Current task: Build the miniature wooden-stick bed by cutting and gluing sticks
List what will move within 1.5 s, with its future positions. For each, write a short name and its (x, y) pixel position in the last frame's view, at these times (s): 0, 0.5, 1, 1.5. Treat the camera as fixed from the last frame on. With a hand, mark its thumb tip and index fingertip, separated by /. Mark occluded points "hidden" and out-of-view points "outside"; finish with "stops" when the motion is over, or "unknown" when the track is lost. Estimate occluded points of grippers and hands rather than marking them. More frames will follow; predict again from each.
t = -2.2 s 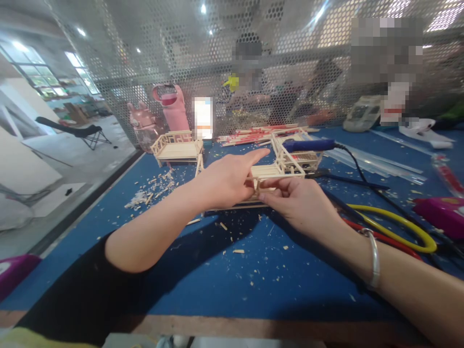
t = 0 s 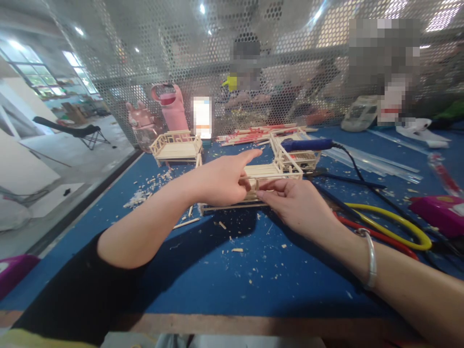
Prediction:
left hand: (240, 190)/(262, 151) (249, 191)/(265, 151) (247, 188)/(263, 150) (250, 180)/(264, 136)
right hand: (256, 191)/(255, 198) (256, 190)/(253, 199) (259, 198)/(255, 195) (260, 196)/(262, 205)

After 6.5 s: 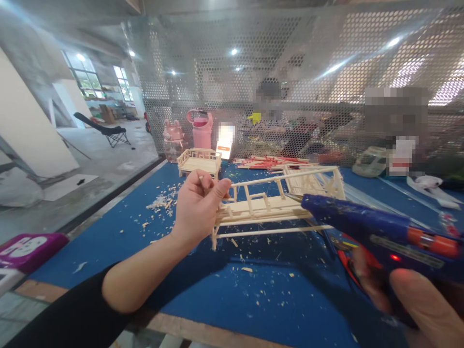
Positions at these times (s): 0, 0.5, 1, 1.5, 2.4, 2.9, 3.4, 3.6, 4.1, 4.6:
miniature wooden-stick bed frame: (270, 206) (273, 205) (260, 209) (265, 211) (268, 209) (267, 208) (267, 208) (267, 208) (268, 207) (271, 207)
blue hot glue gun: hidden hidden (385, 160) (306, 178) (321, 179) stops
left hand: (230, 180)/(208, 188) (229, 180)/(207, 188) (235, 190)/(215, 196) (222, 186)/(230, 194) (272, 194)/(284, 175) (252, 218)/(271, 187) (254, 221)/(276, 184) (255, 219)/(276, 184) (257, 218)/(278, 179) (272, 219)/(289, 179)

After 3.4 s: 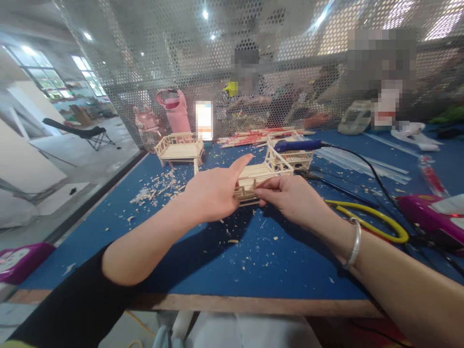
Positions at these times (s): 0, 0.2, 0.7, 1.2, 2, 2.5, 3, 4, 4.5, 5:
left hand: (234, 198)/(251, 157) (234, 196)/(251, 157) (236, 195)/(252, 152) (251, 193)/(264, 150) (252, 188)/(263, 142) (257, 187)/(265, 146) (252, 184)/(261, 143) stops
right hand: (256, 191)/(257, 204) (256, 192)/(256, 201) (263, 197)/(255, 193) (265, 200)/(261, 190) (262, 202)/(256, 192) (262, 195)/(257, 192) (261, 196)/(248, 183) (261, 193)/(253, 185) (261, 191)/(253, 183) (258, 189)/(263, 196)

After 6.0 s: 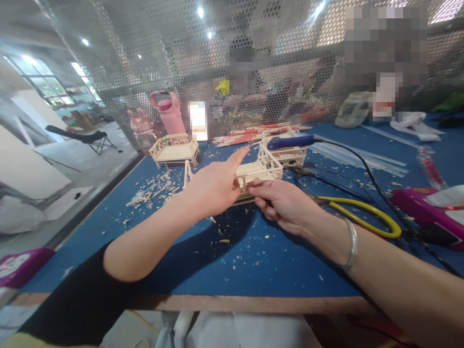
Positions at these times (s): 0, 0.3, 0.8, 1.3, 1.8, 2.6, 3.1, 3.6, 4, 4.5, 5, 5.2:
left hand: (235, 186)/(247, 148) (236, 187)/(247, 149) (231, 195)/(247, 152) (232, 191)/(245, 152) (230, 186)/(241, 147) (224, 157)/(224, 161) (228, 194)/(235, 157) (240, 188)/(246, 147) (236, 185)/(242, 147) (237, 187)/(242, 150) (228, 196)/(241, 154) (231, 191)/(240, 153)
right hand: (248, 191)/(248, 191) (247, 193)/(247, 193) (247, 191)/(245, 192) (242, 200)/(236, 192) (244, 195)/(243, 198) (246, 191)/(246, 197) (246, 190)/(245, 195) (247, 191)/(245, 198) (249, 194)/(243, 194) (248, 194)/(240, 192) (245, 192)/(242, 196) (245, 192)/(242, 197)

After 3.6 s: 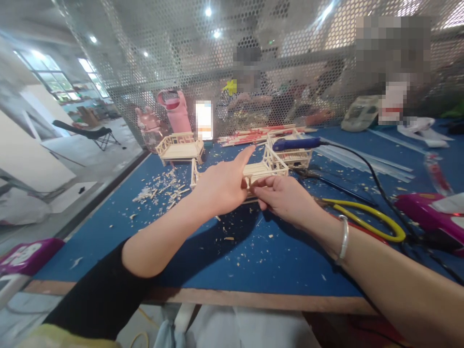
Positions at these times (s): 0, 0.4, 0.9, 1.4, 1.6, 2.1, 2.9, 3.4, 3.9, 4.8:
blue hot glue gun: (297, 144) (297, 144) (297, 144) (297, 144) (297, 144) (297, 144) (297, 144) (297, 144) (282, 145) (313, 199)
left hand: (246, 187)/(253, 146) (242, 184)/(249, 147) (243, 186)/(249, 150) (234, 194)/(248, 153) (236, 190)/(246, 152) (236, 192)/(247, 155) (239, 186)/(245, 151) (237, 185)/(242, 152) (236, 186)/(242, 154) (242, 183)/(245, 151)
right hand: (252, 190)/(250, 196) (254, 193)/(248, 193) (253, 194)/(245, 191) (250, 191)/(247, 195) (250, 191)/(248, 195) (250, 190)/(248, 195) (257, 195)/(251, 194) (259, 194)/(284, 206) (286, 149)/(281, 146) (304, 217)/(291, 189)

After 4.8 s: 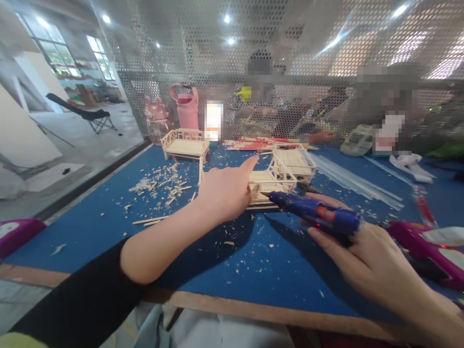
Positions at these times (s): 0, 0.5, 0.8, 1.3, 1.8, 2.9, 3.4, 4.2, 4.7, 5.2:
blue hot glue gun: (319, 213) (311, 213) (312, 211) (317, 204) (319, 204) (314, 211) (303, 209) (363, 223) (308, 220) (322, 203)
short wooden stick: (254, 189) (254, 189) (254, 189) (254, 188) (254, 188) (191, 131) (198, 152) (217, 177) (214, 182) (215, 183)
left hand: (248, 188)/(255, 156) (249, 187)/(256, 155) (252, 185)/(256, 157) (250, 187)/(256, 156) (250, 187)/(256, 157) (203, 138)/(200, 127) (206, 155)/(205, 150) (227, 179)/(227, 171) (232, 182)/(230, 185) (232, 184)/(229, 185)
right hand: (310, 229)/(298, 200) (302, 228)/(291, 205) (304, 224)/(295, 208) (308, 219)/(298, 218) (308, 220)/(304, 219) (303, 227)/(299, 196) (294, 223)/(293, 199) (347, 235)/(355, 204) (299, 235)/(305, 212) (310, 218)/(317, 201)

